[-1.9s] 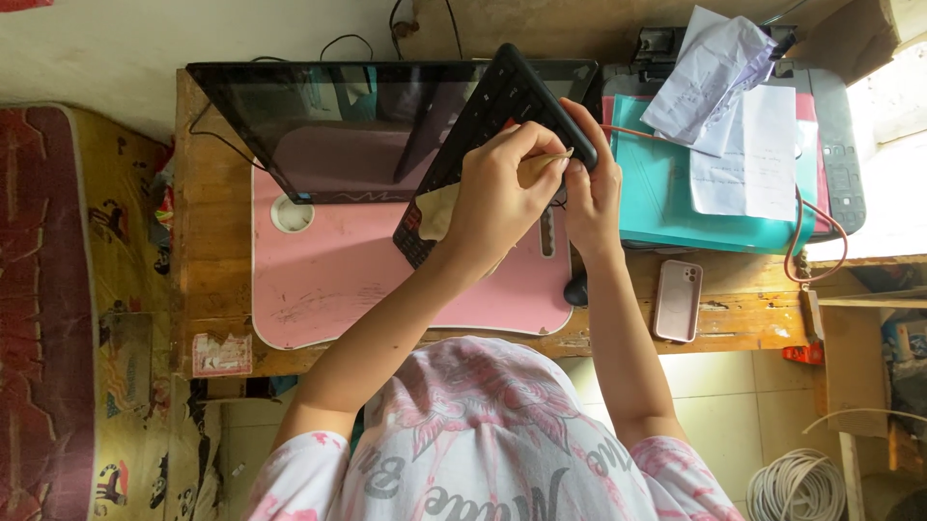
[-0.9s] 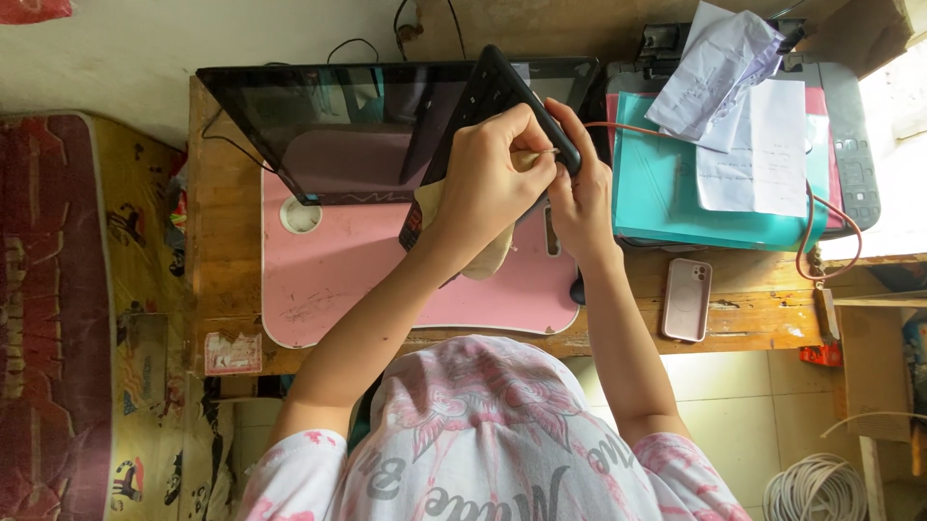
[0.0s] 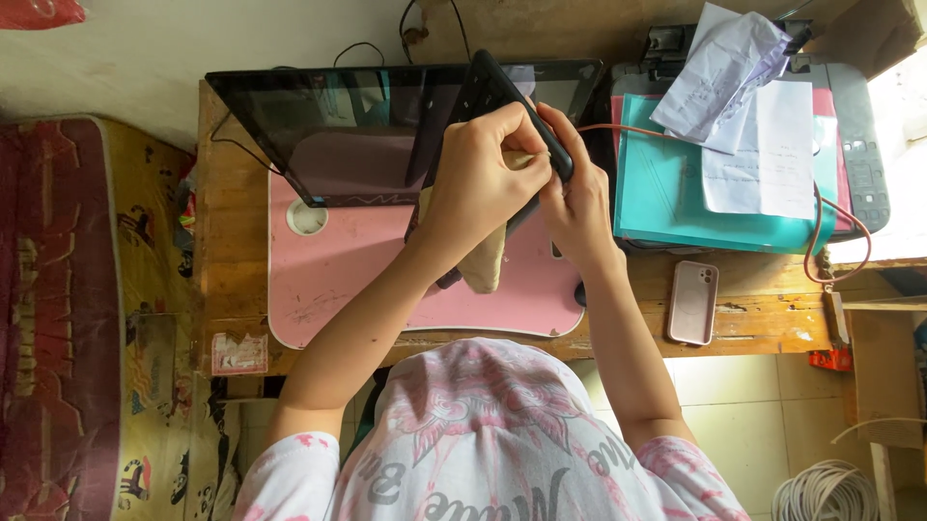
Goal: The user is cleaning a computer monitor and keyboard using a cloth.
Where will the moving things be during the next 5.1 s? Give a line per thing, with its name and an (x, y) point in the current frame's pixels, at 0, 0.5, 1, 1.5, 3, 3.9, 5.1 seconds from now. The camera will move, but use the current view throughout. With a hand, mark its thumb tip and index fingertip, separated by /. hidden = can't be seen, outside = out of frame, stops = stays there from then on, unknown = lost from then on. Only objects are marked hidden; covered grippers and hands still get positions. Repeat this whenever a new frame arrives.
black keyboard with red keys: (481, 156) (488, 172) (490, 179) (471, 206) (449, 213) (451, 217) (465, 224)
pale yellow cloth: (481, 246) (459, 215) (425, 178) (427, 235) (372, 184) (370, 183) (352, 229)
left hand: (544, 151)/(532, 151) (472, 120)/(461, 120) (425, 73)/(412, 72) (399, 151)/(385, 152) (403, 89)/(394, 82) (409, 87)/(403, 88) (356, 120)/(348, 116)
right hand: (552, 173)/(547, 108) (513, 174)/(540, 116) (531, 120)/(524, 101) (497, 96)/(487, 118) (409, 103)/(422, 107) (410, 108)/(422, 114) (395, 143)/(412, 141)

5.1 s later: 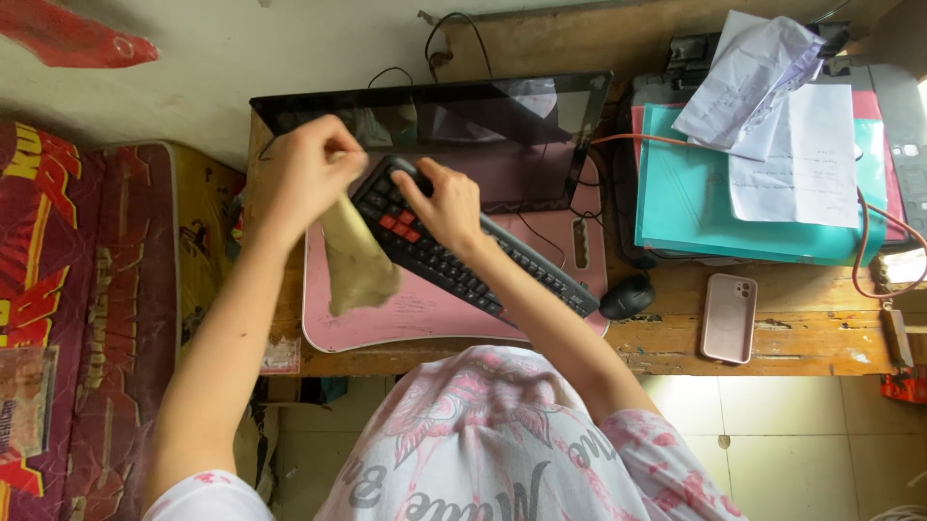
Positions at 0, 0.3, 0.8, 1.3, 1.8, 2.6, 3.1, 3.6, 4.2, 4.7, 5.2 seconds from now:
black keyboard with red keys: (466, 252) (475, 266) (484, 269) (487, 278) (465, 269) (487, 266) (485, 261) (485, 261) (487, 259) stops
pale yellow cloth: (355, 258) (360, 249) (391, 291) (390, 338) (358, 310) (376, 299) (347, 236) (393, 201) (397, 198) hidden hidden
left hand: (359, 156)/(351, 153) (399, 180)/(390, 190) (411, 187)/(404, 205) (361, 228)/(358, 246) (365, 219)/(360, 238) (392, 222)/(392, 230) (363, 165)/(369, 144) (401, 209)/(415, 194) (401, 204)/(410, 197) (395, 203)/(398, 199) (401, 200)/(407, 200)
right hand: (397, 176)/(416, 172) (409, 182)/(424, 183) (474, 290)/(432, 338) (565, 312)/(522, 302) (535, 298)/(476, 298) (406, 230)/(411, 214) (400, 213)/(408, 200) (395, 218)/(407, 205) (394, 217)/(406, 205) (395, 217)/(407, 205) (396, 222)/(408, 213)

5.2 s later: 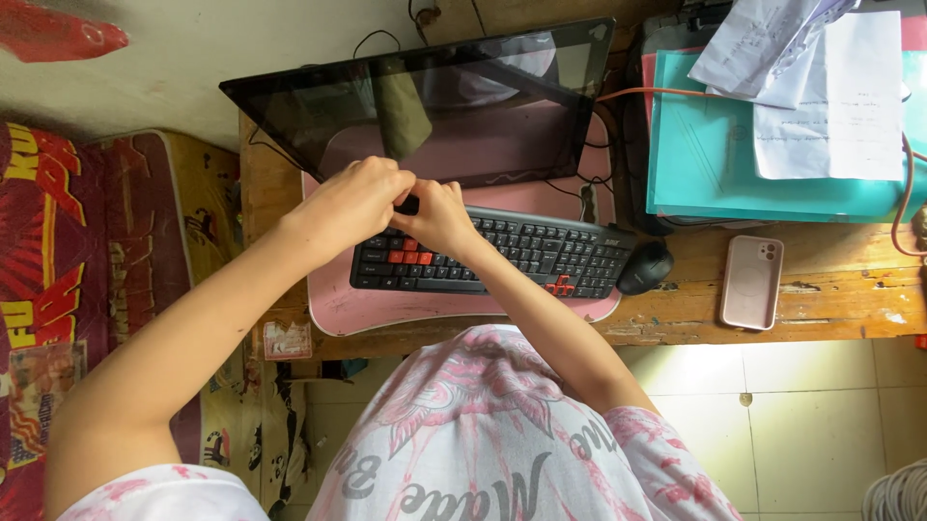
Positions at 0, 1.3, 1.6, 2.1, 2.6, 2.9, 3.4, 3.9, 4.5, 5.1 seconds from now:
black keyboard with red keys: (492, 252) (473, 237) (460, 197) (485, 186) (493, 197) (491, 188) (491, 184) (489, 185) stops
pale yellow cloth: hidden (341, 258) (342, 275) (414, 247) (456, 281) (414, 258) (416, 262) (422, 262) (417, 269) (427, 276)
left hand: (387, 197)/(393, 197) (310, 205)/(304, 199) (295, 205)/(280, 198) (406, 196)/(407, 180) (497, 141)/(494, 132) (502, 168)/(494, 162) (511, 178)/(503, 157) (502, 182)/(483, 166) (504, 188)/(500, 168) (508, 187)/(493, 196)
right hand: (385, 218)/(398, 206) (411, 181)/(407, 171) (464, 96)/(452, 82) (523, 117)/(545, 72) (524, 142)/(548, 116) (529, 157)/(556, 134) (536, 173)/(560, 153) (529, 178)/(551, 158) stops

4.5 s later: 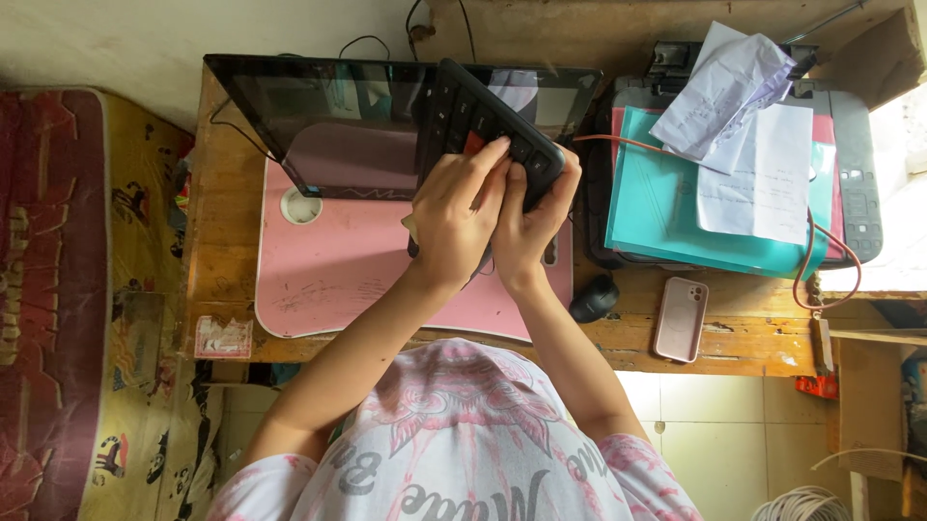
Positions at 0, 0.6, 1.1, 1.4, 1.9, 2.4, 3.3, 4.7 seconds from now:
pale yellow cloth: (411, 226) (420, 234) (462, 232) (449, 239) (420, 239) (420, 239) (430, 240) (482, 202)
left hand: (501, 163)/(503, 140) (505, 161)/(493, 165) (461, 175)/(452, 176) (457, 172)/(445, 168) (501, 161)/(495, 155) (502, 164)/(494, 163) (510, 188)/(511, 153) (476, 191)/(492, 161)
right hand: (519, 167)/(539, 151) (520, 165)/(540, 146) (522, 165)/(550, 142) (513, 170)/(551, 133) (517, 165)/(555, 135) (518, 168)/(559, 139) (525, 169)/(564, 139) (522, 177)/(570, 133)

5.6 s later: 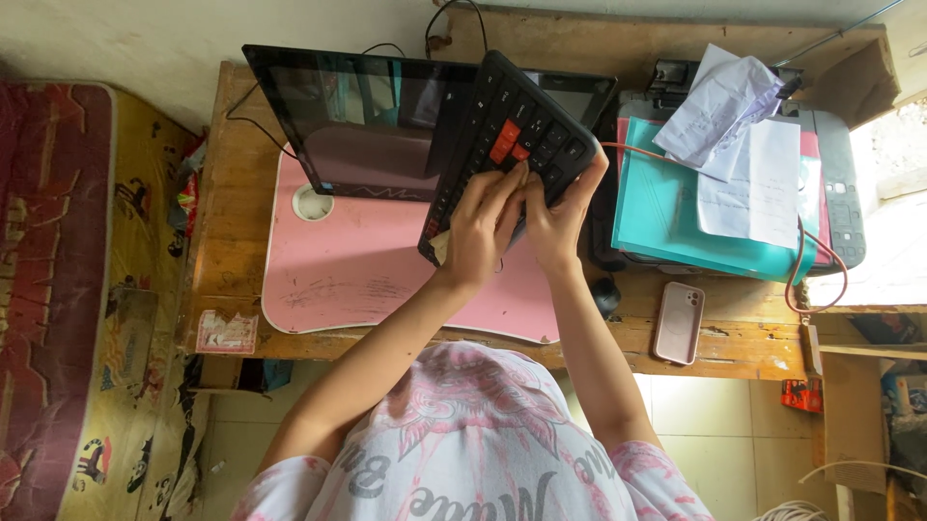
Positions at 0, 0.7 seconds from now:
pale yellow cloth: (440, 245) (479, 278)

